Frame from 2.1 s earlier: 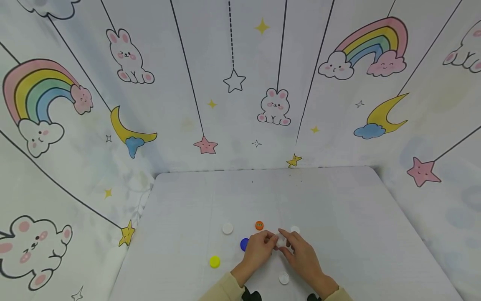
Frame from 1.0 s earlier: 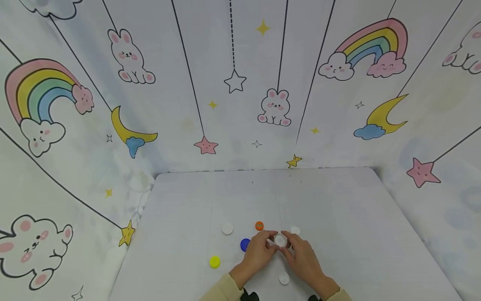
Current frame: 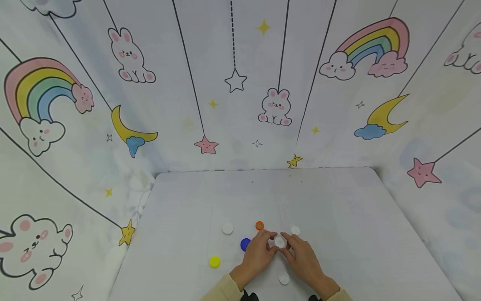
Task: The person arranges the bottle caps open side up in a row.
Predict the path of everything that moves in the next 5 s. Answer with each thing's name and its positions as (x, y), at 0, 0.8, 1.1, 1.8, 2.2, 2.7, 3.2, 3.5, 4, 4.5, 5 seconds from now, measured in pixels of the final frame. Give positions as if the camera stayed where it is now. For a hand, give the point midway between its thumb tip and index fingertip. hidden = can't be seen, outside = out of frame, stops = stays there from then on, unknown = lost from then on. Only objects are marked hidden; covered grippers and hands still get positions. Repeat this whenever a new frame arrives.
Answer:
white bottle cap: (280, 242) (278, 248) (277, 249) (277, 252) (288, 255) (303, 260) stops
left hand: (279, 243) (276, 249) (276, 251) (277, 252) (279, 245) (290, 234) (295, 234) stops
right hand: (282, 244) (280, 249) (280, 252) (279, 253) (283, 249) (301, 238) (305, 236) (302, 236) stops

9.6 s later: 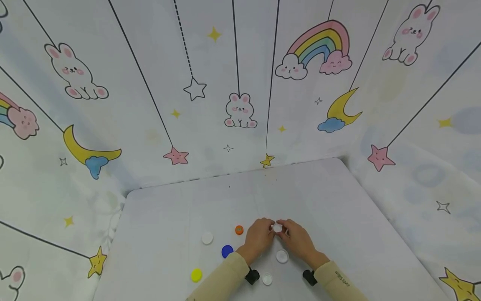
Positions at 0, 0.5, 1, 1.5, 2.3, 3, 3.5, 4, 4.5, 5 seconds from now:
left hand: (275, 229) (276, 234) (275, 234) (274, 232) (254, 228) (241, 231) (238, 233) (239, 234) (240, 234) (241, 229)
right hand: (280, 230) (280, 233) (279, 234) (281, 232) (259, 228) (249, 231) (246, 232) (245, 232) (243, 233) (244, 229)

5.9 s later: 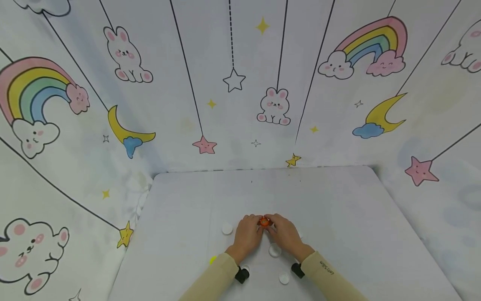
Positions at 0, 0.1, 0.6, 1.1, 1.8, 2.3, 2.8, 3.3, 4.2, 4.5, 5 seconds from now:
left hand: (264, 224) (264, 223) (265, 221) (265, 220) (267, 222) (265, 225) (265, 227) (265, 228) (264, 227) (260, 225) (250, 229)
right hand: (267, 224) (267, 224) (267, 221) (266, 223) (269, 222) (268, 225) (267, 227) (268, 227) (269, 226) (265, 226) (254, 232)

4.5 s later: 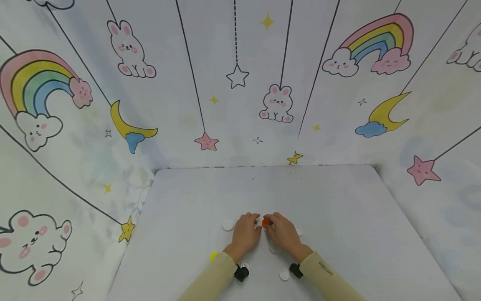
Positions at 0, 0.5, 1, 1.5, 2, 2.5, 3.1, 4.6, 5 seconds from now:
blue bottle cap: (247, 244) (247, 244) (247, 244) (244, 241) (245, 241) (245, 240) (246, 238) (245, 228) (246, 228)
left hand: (261, 223) (251, 226) (245, 236) (244, 242) (244, 242) (244, 241) (245, 239) (245, 229) (245, 228)
right hand: (266, 223) (255, 229) (248, 235) (247, 241) (248, 242) (247, 242) (248, 239) (249, 229) (248, 230)

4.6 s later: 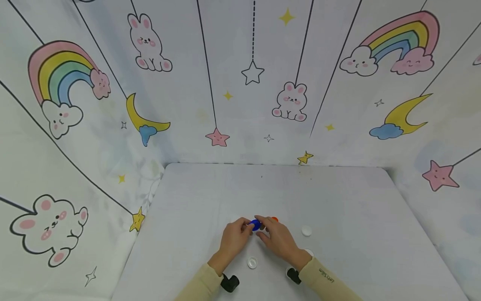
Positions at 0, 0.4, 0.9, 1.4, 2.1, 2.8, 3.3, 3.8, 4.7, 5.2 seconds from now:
blue bottle cap: (255, 225) (256, 225) (256, 226) (256, 225) (255, 226) (255, 231) (255, 236) (254, 238) stops
left hand: (254, 226) (254, 226) (255, 223) (256, 227) (255, 228) (253, 234) (253, 240) (253, 241) (250, 235) (239, 223)
right hand: (258, 227) (257, 227) (257, 228) (260, 227) (258, 228) (257, 233) (257, 237) (257, 240) (254, 237) (245, 226)

